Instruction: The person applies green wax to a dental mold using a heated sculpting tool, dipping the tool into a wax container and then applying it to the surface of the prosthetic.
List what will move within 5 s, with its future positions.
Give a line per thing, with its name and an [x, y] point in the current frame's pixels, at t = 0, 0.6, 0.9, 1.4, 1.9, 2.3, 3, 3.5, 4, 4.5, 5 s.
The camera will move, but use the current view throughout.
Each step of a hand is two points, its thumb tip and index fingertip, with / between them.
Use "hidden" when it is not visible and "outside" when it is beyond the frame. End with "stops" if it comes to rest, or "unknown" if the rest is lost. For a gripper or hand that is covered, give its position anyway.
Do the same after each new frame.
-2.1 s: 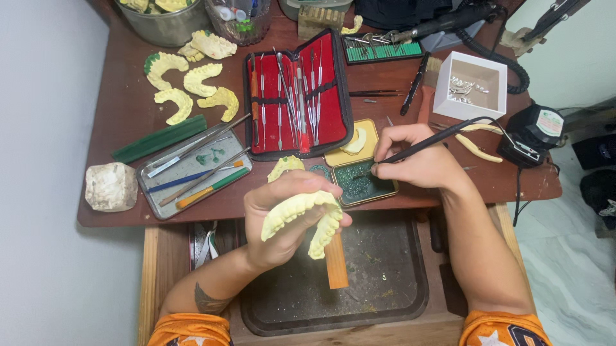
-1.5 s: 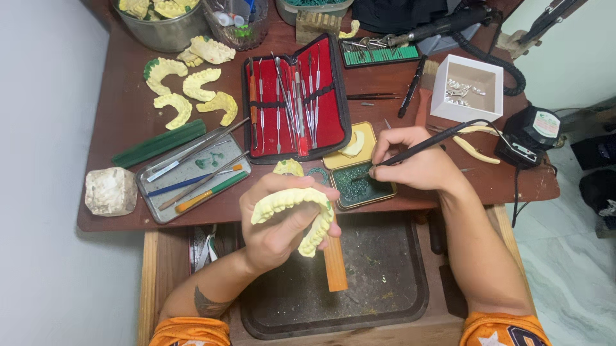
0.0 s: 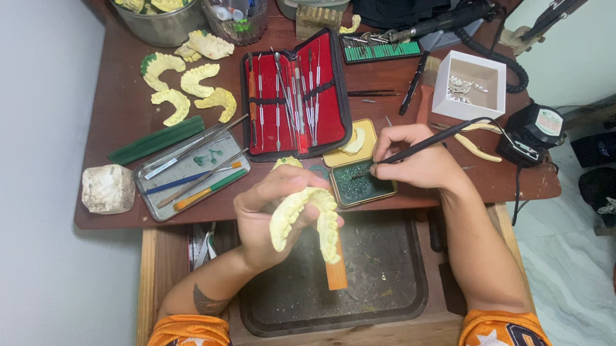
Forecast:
yellow horseshoe dental mold: [311, 199] [315, 202] [316, 202] [319, 207] [318, 206] [318, 208] [317, 207] [317, 209] [324, 251] [337, 274] [334, 279]
black corded heated wax pen: [414, 149] [414, 149] [414, 149] [414, 149] [414, 149] [415, 149] [414, 149] [418, 147] [493, 252] [488, 282] [482, 292]
left hand: [321, 212]/[308, 186] [324, 216]/[311, 187] [323, 217]/[309, 184] [327, 224]/[312, 193] [327, 224]/[306, 195] [325, 225]/[305, 197] [324, 224]/[305, 195] [325, 227]/[306, 198] [336, 271]/[311, 244] [352, 286]/[322, 273] [343, 294]/[320, 282]
right hand: [375, 169]/[370, 158] [374, 170]/[371, 159] [375, 170]/[371, 159] [375, 169]/[369, 158] [375, 169]/[371, 159] [376, 169]/[371, 159] [374, 169]/[372, 158] [378, 167]/[375, 156] [433, 256]/[458, 236] [428, 283]/[449, 269] [420, 292]/[450, 278]

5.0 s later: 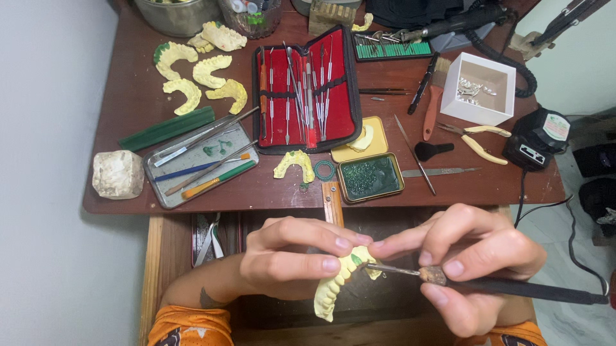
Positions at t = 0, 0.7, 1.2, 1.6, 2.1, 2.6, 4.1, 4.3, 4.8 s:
yellow horseshoe dental mold: [346, 268] [344, 269] [343, 271] [343, 271] [343, 271] [343, 272] [345, 288] stops
left hand: [353, 284]/[332, 269] [350, 284]/[331, 269] [346, 286]/[331, 273] [345, 287]/[333, 273] [345, 287]/[333, 273] [342, 281]/[334, 273] [340, 290]/[343, 280] stops

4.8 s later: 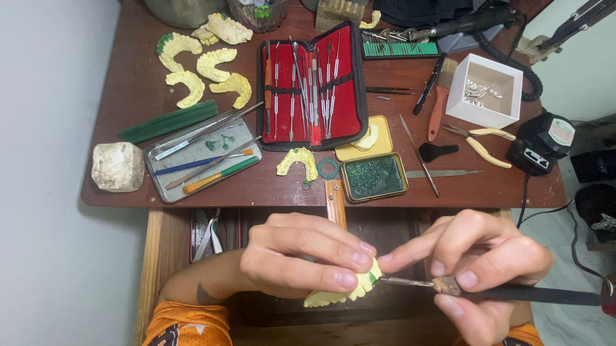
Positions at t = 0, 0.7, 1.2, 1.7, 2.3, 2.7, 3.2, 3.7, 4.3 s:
yellow horseshoe dental mold: [355, 287] [357, 292] [358, 292] [358, 292] [358, 292] [359, 292] [358, 296] [348, 289] [328, 254]
black corded heated wax pen: [498, 291] [502, 292] [502, 291] [501, 291] [502, 291] [501, 288] [502, 291] [511, 289] [481, 173]
right hand: [439, 290]/[474, 281] [443, 291]/[473, 280] [443, 291]/[472, 280] [441, 289]/[470, 278] [443, 291]/[471, 280] [443, 287]/[471, 277] [447, 292]/[475, 281] [462, 292]/[489, 277] [413, 185]/[431, 176]

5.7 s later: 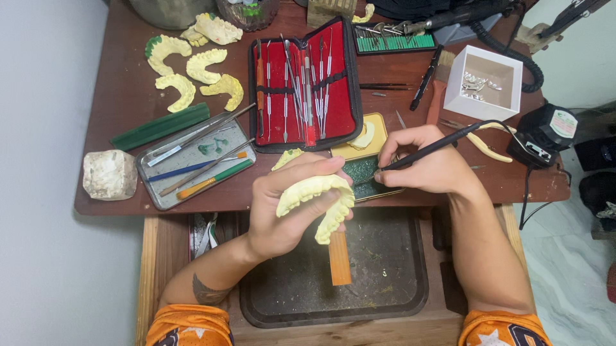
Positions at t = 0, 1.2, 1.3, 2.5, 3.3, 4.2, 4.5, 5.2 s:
yellow horseshoe dental mold: [325, 188] [330, 166] [334, 160] [324, 145] [324, 136] [314, 153] [310, 155] [306, 157]
left hand: [337, 197]/[342, 167] [334, 178]/[337, 151] [329, 184]/[341, 145] [320, 189]/[327, 122] [309, 176]/[317, 121] [319, 197]/[314, 123] [321, 198]/[312, 124] [325, 192]/[300, 128]

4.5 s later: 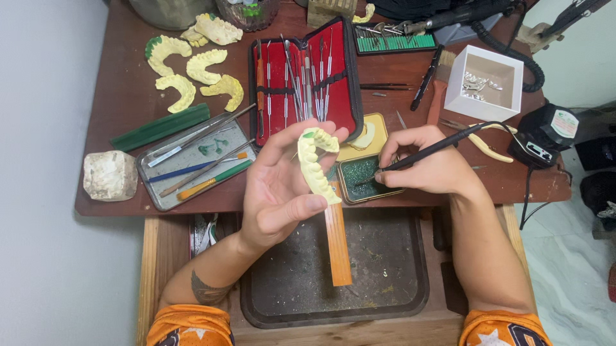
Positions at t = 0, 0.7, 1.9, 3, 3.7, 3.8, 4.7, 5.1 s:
yellow horseshoe dental mold: [311, 157] [307, 159] [317, 170] [321, 173] [369, 257] [369, 258] [372, 265] [355, 261]
black corded heated wax pen: [424, 153] [423, 153] [424, 152] [435, 150] [503, 250] [501, 251] [506, 264] [513, 271]
left hand: [322, 200]/[313, 125] [326, 194]/[301, 130] [337, 218]/[317, 136] [334, 216]/[324, 140] [369, 280]/[369, 242] [369, 278]/[370, 247] [365, 284]/[373, 255] [328, 281]/[377, 236]
right hand: [376, 177]/[383, 170] [377, 178]/[383, 170] [378, 177]/[384, 170] [385, 173]/[391, 164] [453, 261]/[476, 240] [452, 262]/[477, 242] [454, 273]/[478, 262] [458, 277]/[486, 264]

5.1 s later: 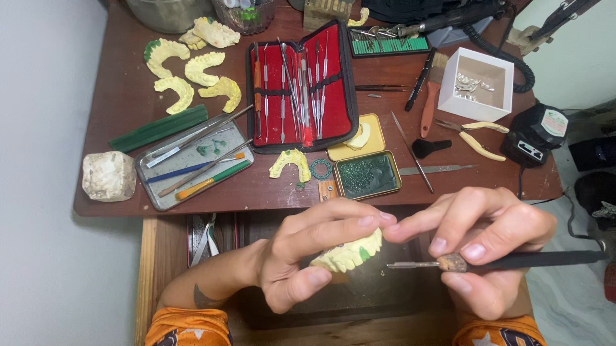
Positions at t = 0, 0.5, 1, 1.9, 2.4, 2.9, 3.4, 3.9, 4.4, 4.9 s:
yellow horseshoe dental mold: [350, 254] [350, 255] [350, 255] [351, 259] [350, 259] [351, 259] [350, 259] [351, 261] [351, 265] [351, 266]
black corded heated wax pen: [501, 260] [494, 267] [493, 266] [494, 268] [494, 269] [495, 269] [496, 267] [493, 272] [493, 273] [498, 276]
right hand: [449, 268]/[475, 254] [438, 272]/[468, 260] [435, 270]/[466, 257] [441, 270]/[471, 260] [439, 272]/[471, 260] [440, 273]/[471, 260] [442, 268]/[474, 259] [438, 276]/[472, 265] stops

